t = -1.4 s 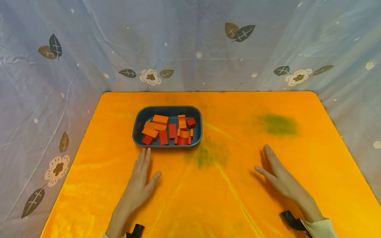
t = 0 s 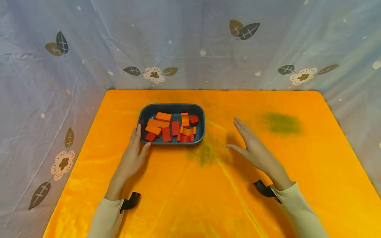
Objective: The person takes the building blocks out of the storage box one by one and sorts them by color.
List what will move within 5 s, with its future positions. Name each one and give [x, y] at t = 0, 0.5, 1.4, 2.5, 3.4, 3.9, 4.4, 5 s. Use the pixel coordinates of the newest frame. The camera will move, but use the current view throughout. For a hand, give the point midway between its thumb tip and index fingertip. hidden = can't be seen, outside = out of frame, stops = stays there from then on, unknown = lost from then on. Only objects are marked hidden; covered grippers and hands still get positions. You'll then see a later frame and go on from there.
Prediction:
orange arch block: [188, 131] [188, 131] [185, 131] [209, 115] [224, 116] stops
right hand: [232, 133] [204, 131] [194, 131] [215, 114] [230, 115] [230, 117] [231, 110] [196, 110]

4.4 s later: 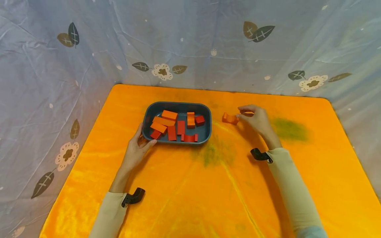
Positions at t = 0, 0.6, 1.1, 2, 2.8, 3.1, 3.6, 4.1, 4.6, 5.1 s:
orange arch block: [190, 120] [190, 120] [190, 120] [192, 117] [215, 111] [235, 111] [256, 115] [250, 122] stops
right hand: [239, 112] [203, 109] [189, 114] [193, 115] [222, 108] [242, 109] [262, 114] [256, 120] [256, 121] [251, 113]

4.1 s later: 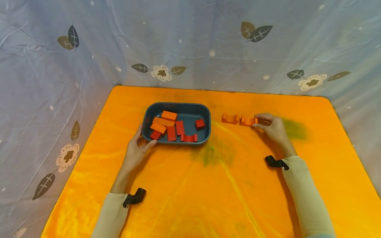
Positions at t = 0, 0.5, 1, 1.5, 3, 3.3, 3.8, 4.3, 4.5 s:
orange rectangular block: [169, 116] [169, 116] [169, 116] [169, 116] [169, 116] [168, 115] [175, 114] [192, 112] [209, 115]
right hand: [256, 120] [255, 120] [250, 113] [234, 110] [173, 117] [173, 114] [179, 112] [199, 111] [215, 113]

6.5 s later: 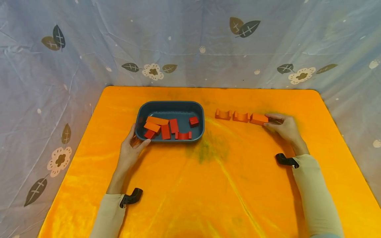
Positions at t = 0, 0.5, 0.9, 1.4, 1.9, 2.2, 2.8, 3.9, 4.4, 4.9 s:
long orange block: [158, 121] [158, 121] [158, 121] [158, 121] [158, 121] [158, 121] [158, 121] [159, 119] [165, 114] [178, 112]
right hand: [267, 120] [271, 115] [258, 111] [227, 105] [187, 110] [172, 114] [164, 120] [164, 120] [164, 110] [184, 107]

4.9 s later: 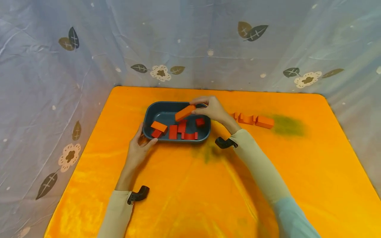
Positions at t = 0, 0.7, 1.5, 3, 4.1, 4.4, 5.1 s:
long orange block: [185, 112] [211, 113] [282, 115] [285, 128] stops
right hand: [192, 107] [222, 109] [297, 116] [296, 130] [253, 109] [226, 111] [178, 123]

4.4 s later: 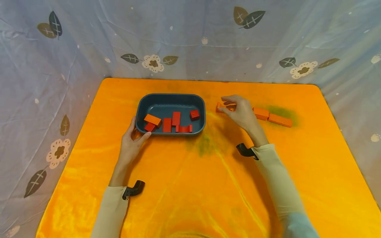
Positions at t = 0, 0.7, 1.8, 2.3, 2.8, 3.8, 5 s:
orange rectangular block: [152, 120] [152, 120] [153, 117] [161, 112] [185, 111] [243, 112] [307, 124]
right hand: [221, 104] [172, 116] [155, 116] [166, 109] [191, 108] [251, 112] [318, 125]

